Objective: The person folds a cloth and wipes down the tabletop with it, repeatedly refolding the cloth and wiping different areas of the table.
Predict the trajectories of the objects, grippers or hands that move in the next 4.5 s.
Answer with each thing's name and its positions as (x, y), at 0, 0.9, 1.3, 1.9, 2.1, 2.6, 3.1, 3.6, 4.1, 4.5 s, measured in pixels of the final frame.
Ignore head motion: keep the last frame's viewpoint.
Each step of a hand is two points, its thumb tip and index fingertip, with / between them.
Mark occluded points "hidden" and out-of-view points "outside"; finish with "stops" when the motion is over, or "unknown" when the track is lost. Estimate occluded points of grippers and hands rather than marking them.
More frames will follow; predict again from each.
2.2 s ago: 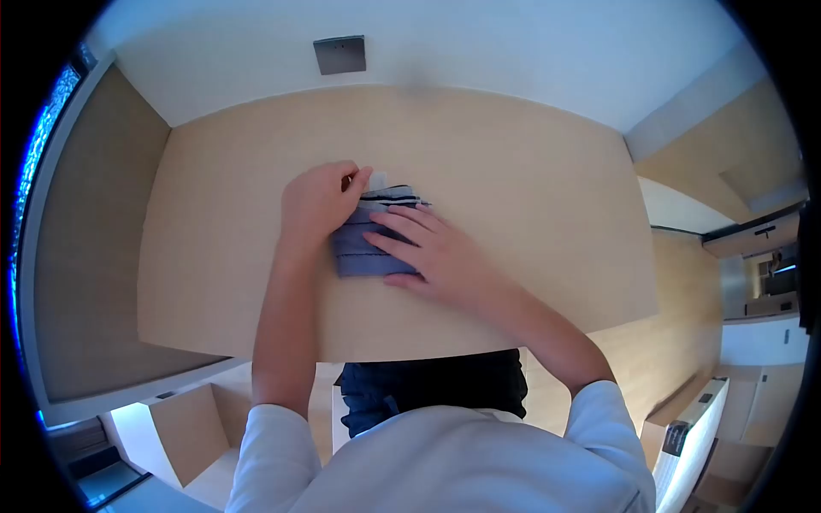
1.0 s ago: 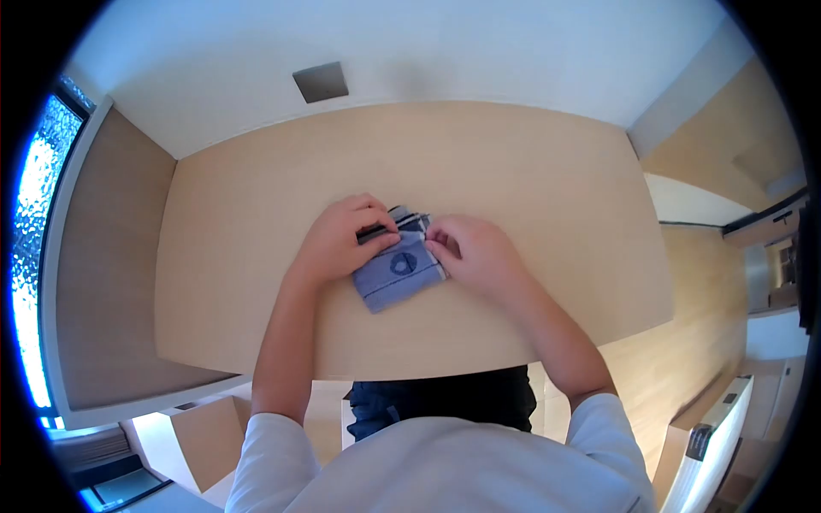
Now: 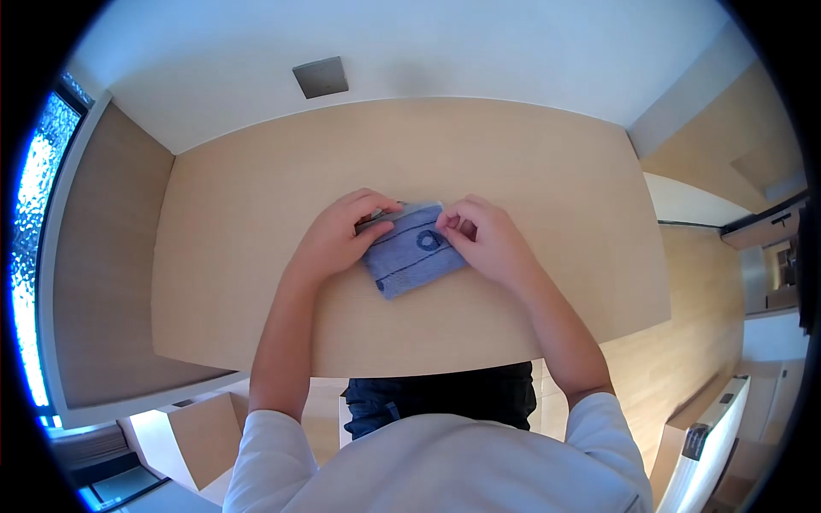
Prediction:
blue folded cloth: (412, 250) (400, 251) (397, 246) (429, 231) (493, 167) (420, 226) (406, 253) (398, 277) (450, 195) (406, 223)
left hand: (386, 227)/(396, 209) (380, 247)/(387, 231) (385, 253)/(392, 230) (407, 218)/(409, 205) (364, 189)/(360, 204) (359, 192)/(350, 207) (365, 201)/(355, 211) (368, 201)/(354, 213) (368, 201)/(355, 211) (363, 193)/(354, 206)
right hand: (446, 230)/(445, 225) (429, 274)/(423, 257) (426, 259)/(417, 243) (437, 208)/(438, 184) (477, 176)/(496, 150) (410, 240)/(418, 218) (415, 269)/(411, 243) (394, 299)/(403, 267) (446, 202)/(462, 178) (417, 233)/(411, 207)

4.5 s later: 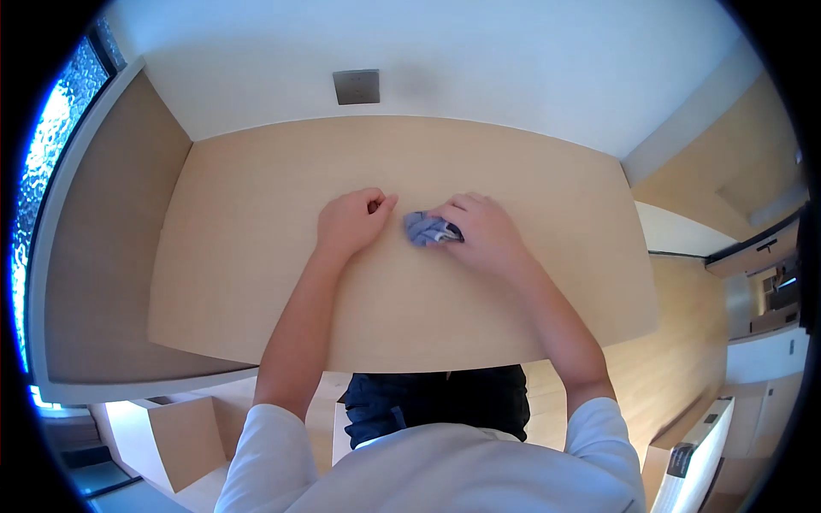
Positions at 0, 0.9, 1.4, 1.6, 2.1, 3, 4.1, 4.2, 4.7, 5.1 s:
blue folded cloth: (430, 230) (407, 337) (602, 307) (615, 310) (582, 313) (658, 309) (648, 280) (647, 279) (570, 313) (646, 286)
left hand: (391, 198)/(379, 210) (396, 200)/(379, 212) (434, 242)/(437, 223) (441, 253)/(448, 222) (487, 299)/(502, 264) (558, 319)/(570, 301) (540, 290)/(551, 274) stops
right hand: (440, 239)/(436, 215) (423, 362)/(411, 328) (597, 312)/(613, 295) (606, 319)/(625, 305) (575, 328)/(593, 305) (652, 311)/(665, 308) (639, 285)/(655, 278) (638, 284)/(654, 278) (560, 337)/(583, 309) (642, 292)/(655, 282)

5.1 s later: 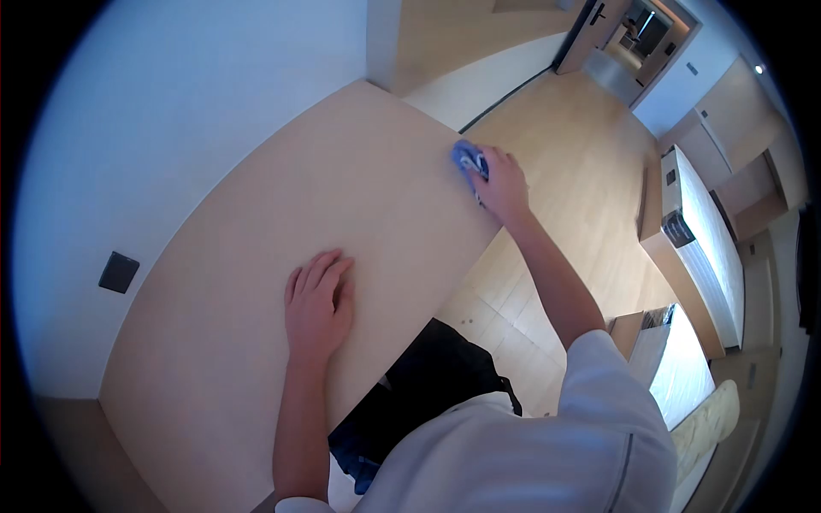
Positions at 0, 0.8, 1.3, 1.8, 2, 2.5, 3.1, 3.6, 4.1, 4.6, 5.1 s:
blue folded cloth: (470, 162) (331, 272) (414, 136) (413, 126) (337, 167) (320, 183) (370, 88) (314, 116) (252, 220) (285, 277) (242, 319)
left hand: (346, 285)/(345, 263) (320, 260)/(309, 241) (305, 269)/(280, 242) (278, 263)/(257, 242) (270, 260)/(254, 243) (279, 264)/(262, 245) (282, 267)/(264, 243) (281, 266)/(262, 241) (248, 263)/(233, 246) (252, 275)/(252, 258) (231, 324)/(210, 299)
right hand: (471, 171)/(476, 149) (358, 288)/(334, 261) (425, 144)/(419, 122) (417, 135)/(414, 114) (349, 178)/(340, 156) (337, 190)/(319, 171) (379, 94)/(378, 86) (322, 120)/(320, 110) (264, 236)/(259, 228) (277, 284)/(267, 271) (249, 307)/(230, 283)

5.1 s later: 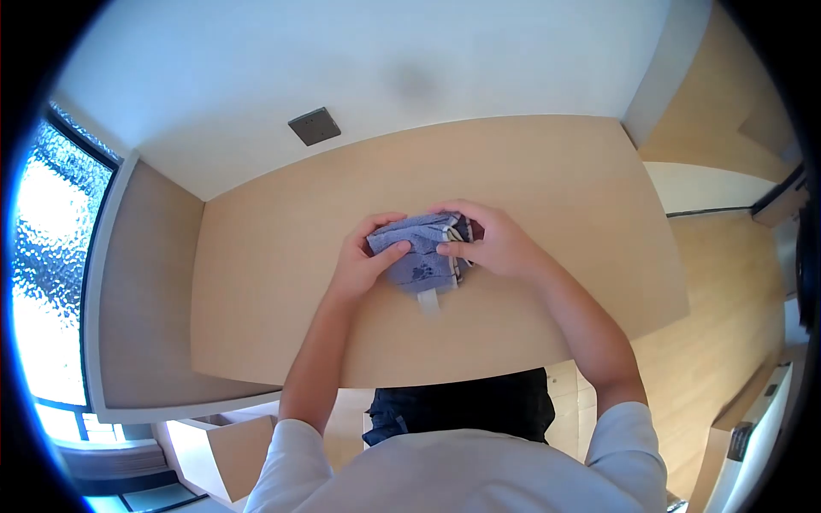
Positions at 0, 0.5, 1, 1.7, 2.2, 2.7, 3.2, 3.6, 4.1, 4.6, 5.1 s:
blue folded cloth: (421, 250) (423, 253) (432, 288) (431, 288) (429, 286) (444, 273) (425, 280) (524, 187) (422, 248) (494, 189) (416, 276)
left hand: (407, 246)/(400, 212) (407, 245)/(402, 231) (408, 270)/(391, 278) (416, 271)/(423, 252) (407, 254)/(410, 246) (416, 279)/(416, 231) (367, 221)/(369, 218) (382, 243)/(380, 220) (374, 225)/(382, 210) (363, 221)/(358, 235) (370, 224)/(362, 241)
right hand: (440, 247)/(434, 215) (439, 236)/(438, 220) (440, 258)/(426, 242) (471, 282)/(477, 275) (460, 262)/(471, 255) (474, 251)/(478, 238) (423, 316)/(405, 281) (513, 186)/(517, 166) (424, 270)/(410, 245) (491, 201)/(495, 174) (418, 295)/(410, 265)

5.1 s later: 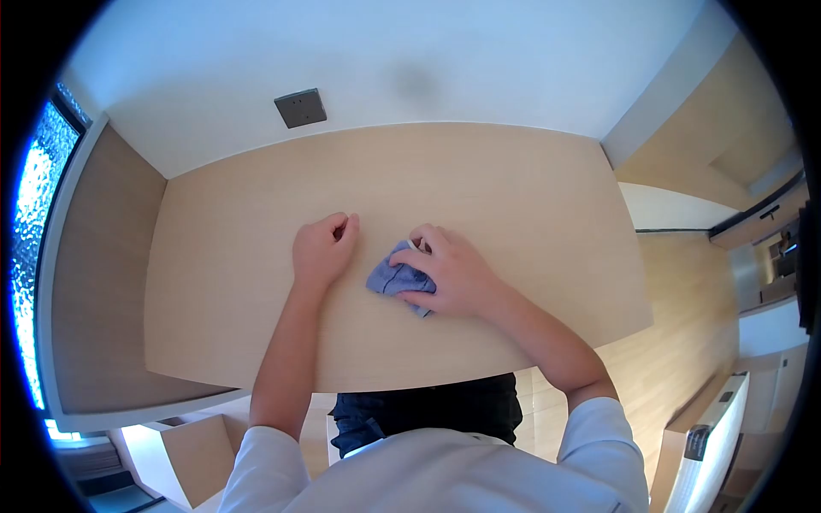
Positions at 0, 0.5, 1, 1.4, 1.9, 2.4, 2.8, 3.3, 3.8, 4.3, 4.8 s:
blue folded cloth: (403, 276) (483, 190) (399, 269) (510, 186) (405, 267) (493, 188) (476, 204) (396, 315) (515, 189) (423, 252) (428, 260)
left hand: (353, 217)/(341, 234) (360, 220)/(345, 236) (361, 223)/(351, 238) (362, 223)/(349, 241) (364, 223)/(348, 238) (363, 225)/(348, 239) (363, 225)/(347, 239) (365, 223)/(348, 238) (364, 226)/(348, 238) (365, 226)/(349, 239) (414, 271)/(405, 243)
right hand: (404, 295)/(397, 263) (479, 200)/(487, 177) (406, 286)/(390, 266) (509, 192)/(512, 158) (412, 283)/(392, 256) (492, 200)/(493, 167) (470, 211)/(476, 185) (408, 334)/(387, 312) (511, 193)/(520, 171) (430, 269)/(417, 243) (427, 239)/(426, 222)

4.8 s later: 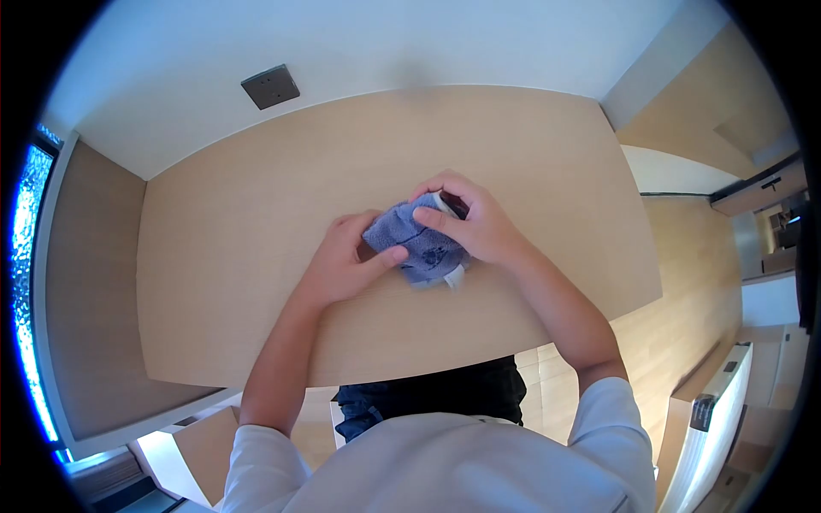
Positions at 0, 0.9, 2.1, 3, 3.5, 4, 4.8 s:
blue folded cloth: (418, 240) (393, 215) (394, 305) (451, 234) (528, 131) (447, 206) (405, 316)
left hand: (403, 253)/(392, 222) (396, 239)/(385, 202) (365, 202)/(375, 221) stops
right hand: (415, 217)/(413, 198) (423, 191)/(406, 185) (401, 344)/(400, 316) (438, 213)/(453, 190) (524, 146)/(531, 121) (428, 239)/(434, 214) (400, 334)/(392, 305)

